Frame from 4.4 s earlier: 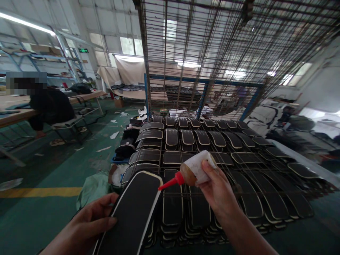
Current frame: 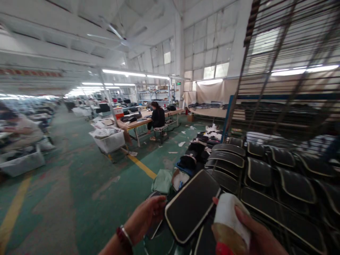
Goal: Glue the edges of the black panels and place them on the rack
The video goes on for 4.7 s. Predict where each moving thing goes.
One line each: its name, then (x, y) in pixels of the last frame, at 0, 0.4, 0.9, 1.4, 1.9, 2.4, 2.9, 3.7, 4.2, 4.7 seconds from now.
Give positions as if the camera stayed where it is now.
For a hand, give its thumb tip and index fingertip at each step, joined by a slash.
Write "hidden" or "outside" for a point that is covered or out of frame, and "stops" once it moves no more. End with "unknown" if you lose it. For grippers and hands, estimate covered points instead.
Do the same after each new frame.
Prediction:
glue bottle with red nozzle: (231, 227) (228, 236) (290, 211) (298, 225) (287, 228) (270, 238) outside (241, 249) (243, 216) (254, 230)
black panel with pale edging: (192, 205) (188, 215) (195, 218) (196, 222) (197, 225) (191, 230) (186, 233) (185, 217) (202, 233) (202, 224)
left hand: (162, 202)/(168, 202) (192, 206)/(199, 198) (187, 220)/(204, 206) (187, 223)/(204, 210) (195, 226)/(208, 217) (195, 220)/(207, 208) (192, 212)/(199, 202) (184, 202)/(186, 195) (200, 219)/(206, 208) (200, 213)/(203, 203)
right hand: (235, 209)/(219, 204) (231, 218)/(213, 209) (315, 204)/(300, 192) (330, 224)/(318, 212) (316, 227)/(307, 219) (292, 237)/(287, 223) outside/(275, 231) (260, 239)/(247, 229) (253, 217)/(256, 202) (267, 233)/(265, 210)

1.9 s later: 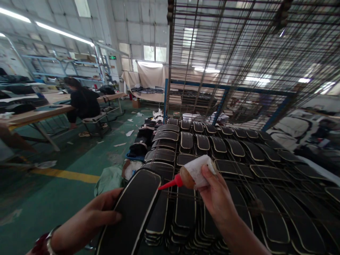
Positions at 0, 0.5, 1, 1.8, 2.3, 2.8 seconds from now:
glue bottle with red nozzle: (194, 174) (185, 186) (179, 207) (170, 205) (171, 180) (177, 186)
black panel with pale edging: (130, 214) (126, 221) (122, 228) (123, 210) (140, 214) (141, 205)
left hand: (126, 218)/(142, 198) (129, 210)/(144, 189) (128, 202)/(138, 187) (120, 197)/(124, 187) (138, 203)/(144, 189) (138, 198)/(142, 186)
right hand: (204, 166)/(202, 162) (195, 178)/(194, 170) (188, 203)/(187, 180) (180, 190)/(175, 187) (177, 177)/(180, 165) (183, 184)/(184, 167)

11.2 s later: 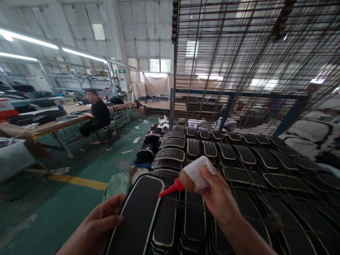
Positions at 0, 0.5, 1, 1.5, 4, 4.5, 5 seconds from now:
glue bottle with red nozzle: (194, 176) (185, 188) (176, 205) (176, 202) hidden hidden (155, 199)
black panel with pale edging: (136, 216) (131, 222) (124, 229) (118, 219) hidden (130, 194) (127, 200)
left hand: (130, 218)/(130, 201) (130, 208)/(129, 196) (125, 202)/(126, 195) (111, 203)/(114, 196) unknown
right hand: (203, 168)/(200, 165) (193, 179)/(191, 172) (183, 197)/(183, 180) (183, 195)/(184, 179) unknown

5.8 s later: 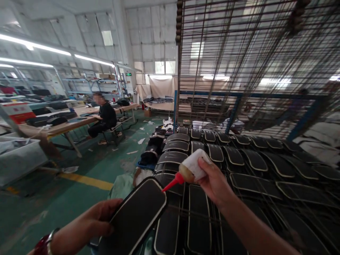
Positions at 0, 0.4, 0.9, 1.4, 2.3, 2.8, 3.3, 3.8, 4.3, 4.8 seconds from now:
glue bottle with red nozzle: (192, 168) (191, 173) (192, 175) (192, 174) (196, 171) (196, 172) (190, 184) (183, 204) (181, 226) (178, 179)
black panel with pale edging: (134, 218) (134, 218) (132, 210) (125, 205) (139, 211) (139, 214) (138, 218) (132, 227) (128, 218) (149, 226)
left hand: (117, 234)/(133, 214) (113, 237)/(134, 214) (104, 242)/(126, 221) (106, 227)/(125, 201) (121, 226)/(140, 204) unknown
right hand: (199, 159)/(196, 156) (197, 163)/(195, 160) (197, 166)/(195, 165) (196, 167)/(195, 165) (203, 164)/(202, 157) (203, 165)/(201, 164) (197, 176)/(197, 171) (191, 197)/(192, 183) (188, 224)/(189, 197) (185, 172)/(188, 167)

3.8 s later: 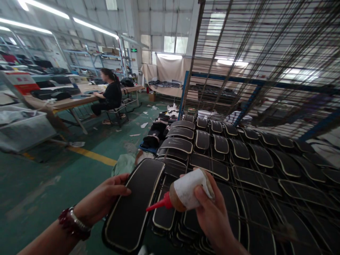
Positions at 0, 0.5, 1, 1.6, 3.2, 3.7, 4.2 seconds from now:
glue bottle with red nozzle: (188, 191) (185, 212) (184, 166) (191, 174) (262, 207) (261, 208) (260, 209)
black panel with pale edging: (134, 205) (130, 195) (151, 206) (152, 201) (172, 160) stops
left hand: (134, 193)/(144, 180) (130, 187)/(135, 173) (149, 205)/(155, 189) (147, 200)/(151, 183) (170, 158)/(169, 157) unknown
right hand: (198, 186)/(198, 172) (195, 213)/(194, 185) (193, 160)/(195, 155) (197, 176)/(202, 159) (270, 204)/(261, 200) (268, 203)/(258, 200) (265, 204)/(256, 200)

